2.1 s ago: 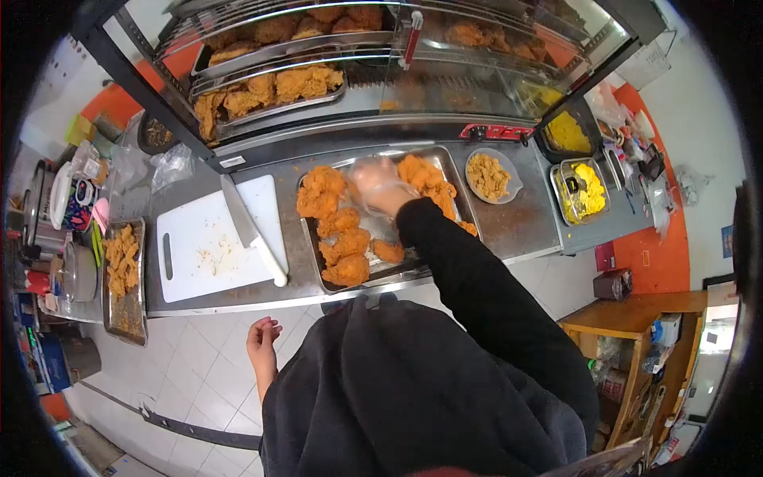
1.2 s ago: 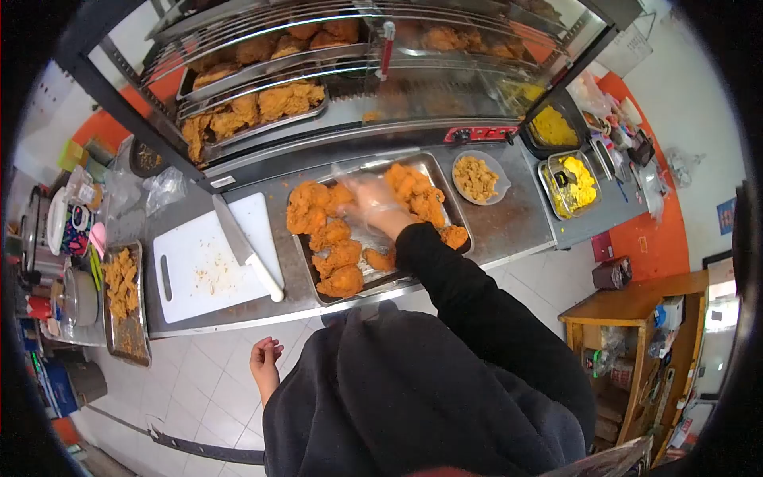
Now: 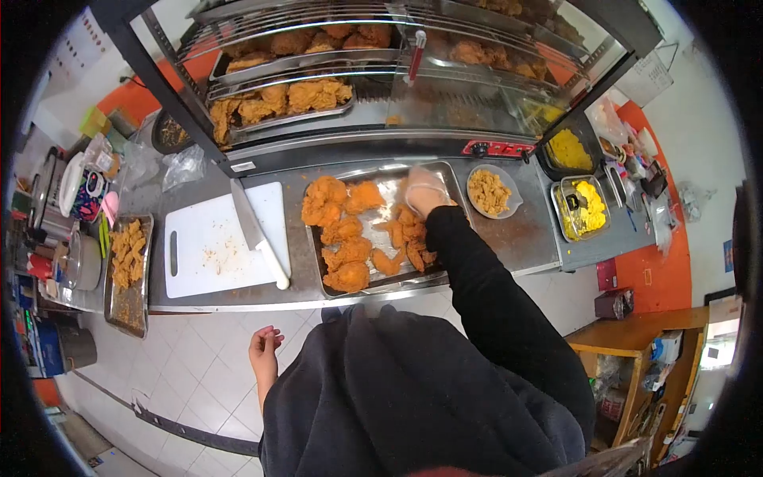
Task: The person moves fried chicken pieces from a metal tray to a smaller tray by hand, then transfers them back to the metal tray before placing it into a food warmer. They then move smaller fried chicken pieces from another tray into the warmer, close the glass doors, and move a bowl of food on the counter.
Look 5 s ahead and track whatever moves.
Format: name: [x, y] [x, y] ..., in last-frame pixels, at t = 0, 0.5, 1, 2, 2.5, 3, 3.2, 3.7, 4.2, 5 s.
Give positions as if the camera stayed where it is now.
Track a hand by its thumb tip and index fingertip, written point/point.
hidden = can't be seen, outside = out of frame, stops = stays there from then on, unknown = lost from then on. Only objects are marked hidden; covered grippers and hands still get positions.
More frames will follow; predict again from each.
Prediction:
large fried chicken piece: [439, 211] [439, 211] [453, 219] [433, 209] [361, 250] stops
left hand: [270, 333]/[271, 328] [269, 331]/[272, 326] [272, 327]/[275, 323] [275, 318]/[277, 314] stops
right hand: [409, 188]/[415, 189] [379, 216]/[364, 192] [464, 222]/[465, 216] [445, 205]/[444, 199] [380, 254]/[375, 242] [393, 273]/[396, 248] [411, 262]/[402, 236] [391, 231]/[392, 210] [398, 241]/[396, 225] [493, 202]/[486, 191]

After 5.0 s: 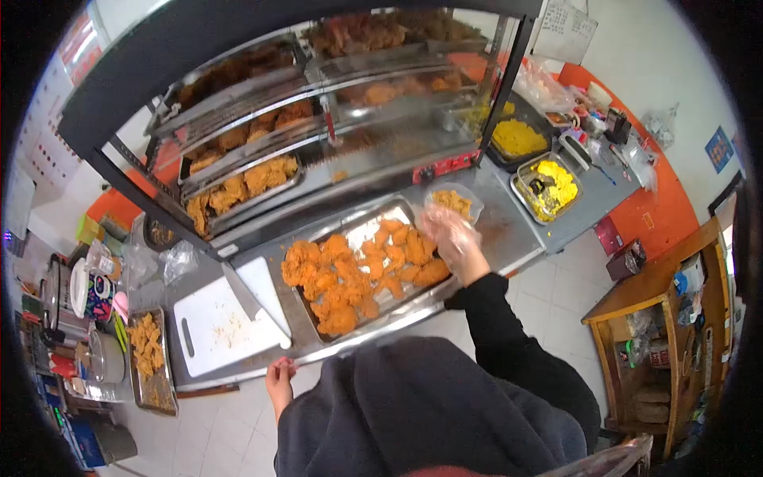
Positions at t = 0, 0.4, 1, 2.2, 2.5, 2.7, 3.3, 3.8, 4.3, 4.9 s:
plump fried chicken piece: [432, 273] [432, 273] [433, 272] [320, 290] [319, 293] [319, 293] [319, 293] [295, 319] [320, 292] [322, 299]
left hand: [283, 363]/[285, 361] [299, 366]/[304, 369] [345, 432]/[348, 433] [310, 421]/[311, 422] [302, 408]/[303, 410] [304, 403]/[305, 405] [286, 365]/[294, 367] [275, 378]/[279, 377] stops
right hand: [437, 219]/[430, 211] [486, 212]/[450, 199] [431, 279]/[431, 260] [316, 291]/[331, 285] [375, 263]/[384, 262] [390, 279]/[394, 271] [371, 274]/[374, 262] [297, 331]/[293, 321] [331, 294]/[325, 280] [385, 286]/[383, 273]

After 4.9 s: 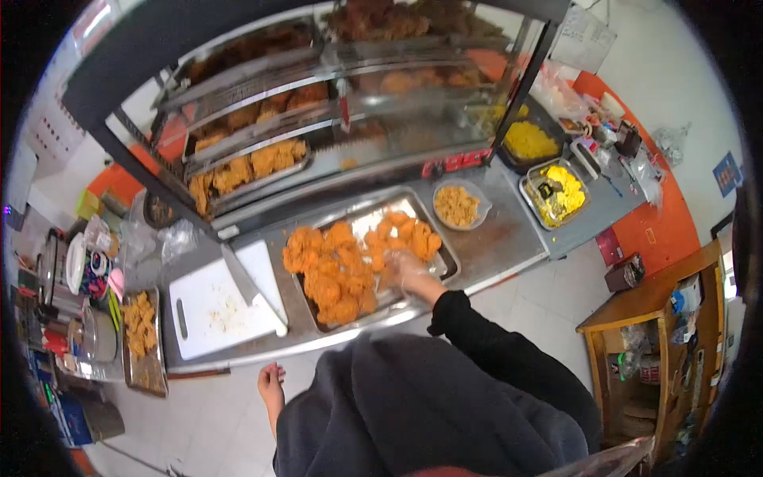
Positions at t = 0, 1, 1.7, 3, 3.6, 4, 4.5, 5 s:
left hand: [273, 365]/[276, 366] [260, 370]/[262, 368] [265, 366]/[266, 364] [264, 361]/[266, 359] [268, 320]/[272, 317] [268, 311]/[271, 308] [261, 322]/[264, 319] [278, 325]/[282, 323]
right hand: [387, 279]/[387, 265] [382, 251]/[384, 242] [382, 261]/[361, 228] [379, 254]/[376, 241] [428, 244]/[419, 245] [431, 255]/[425, 253] [412, 252]/[410, 251] [428, 237]/[426, 231]

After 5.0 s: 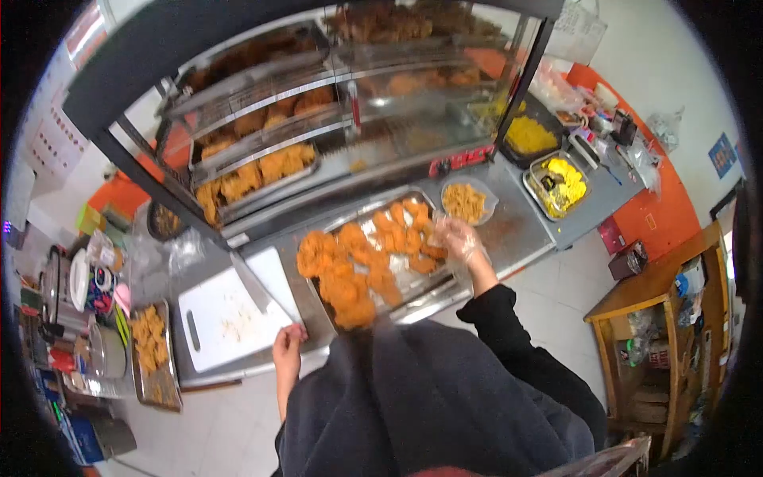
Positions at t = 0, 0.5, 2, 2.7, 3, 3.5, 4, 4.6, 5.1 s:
craggy fried chicken thigh: [434, 242] [438, 239] [438, 239] [426, 241] [401, 238] [356, 272] stops
left hand: [297, 331]/[300, 328] [304, 343]/[306, 339] [303, 349]/[303, 346] [302, 351]/[304, 348] [299, 355]/[302, 353] [303, 351]/[303, 346] [437, 312]/[431, 309] [339, 345]/[338, 349] [333, 342]/[334, 349]
right hand: [440, 234]/[438, 229] [386, 279]/[389, 274] [378, 230]/[375, 207] [432, 253]/[428, 232] [407, 249]/[404, 223] [409, 229]/[413, 197] [432, 222]/[423, 209] [425, 259]/[430, 236] [404, 252]/[404, 221]

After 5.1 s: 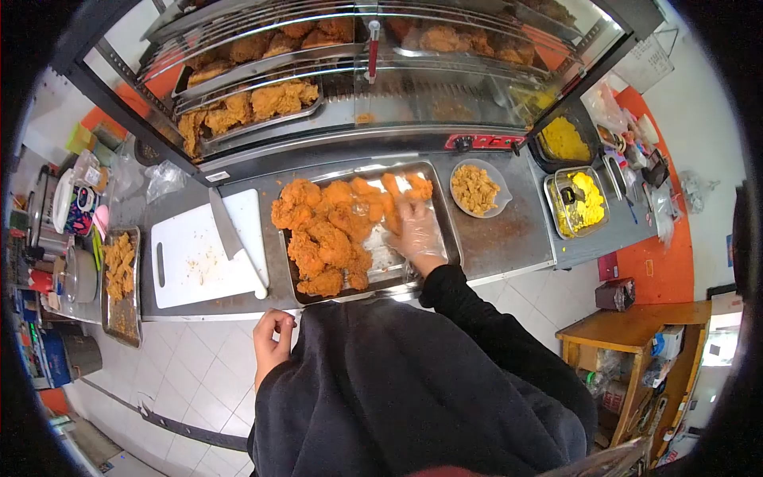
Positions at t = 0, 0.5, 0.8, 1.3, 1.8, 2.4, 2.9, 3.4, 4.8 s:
craggy fried chicken thigh: [331, 243] [331, 243] [331, 243] [331, 243] [331, 243] [331, 243] [334, 242] [369, 233] [434, 228]
left hand: [289, 318]/[289, 325] [287, 317]/[286, 323] [284, 319]/[283, 324] [285, 320]/[284, 325] [286, 321]/[284, 327] [282, 316]/[281, 322] [284, 314]/[284, 321] [286, 316]/[286, 321] [276, 327]/[277, 332]
right hand: [392, 230]/[401, 196] [385, 209]/[400, 177] [390, 191]/[400, 160] [414, 192]/[402, 176] [392, 212]/[400, 211] [377, 230]/[384, 212] [334, 268]/[332, 232] [363, 252]/[375, 216] [386, 195]/[386, 174]

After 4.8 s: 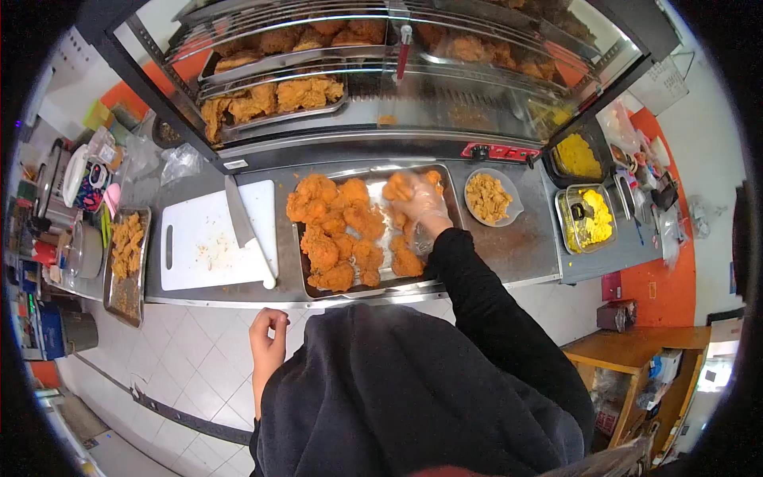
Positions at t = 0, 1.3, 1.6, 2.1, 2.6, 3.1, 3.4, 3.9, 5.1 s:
rounded fried chicken piece: [353, 192] [353, 192] [353, 192] [354, 193] [376, 192] [356, 191] stops
small fried chicken drumstick: [399, 187] [398, 224] [385, 193] [386, 195] stops
right hand: [402, 196]/[403, 176] [398, 238]/[399, 213] [393, 202]/[384, 188] [365, 200]/[352, 183] [389, 201]/[383, 178] [387, 212]/[387, 178] [397, 209]/[394, 185] [415, 229]/[421, 196] [336, 246]/[341, 199]

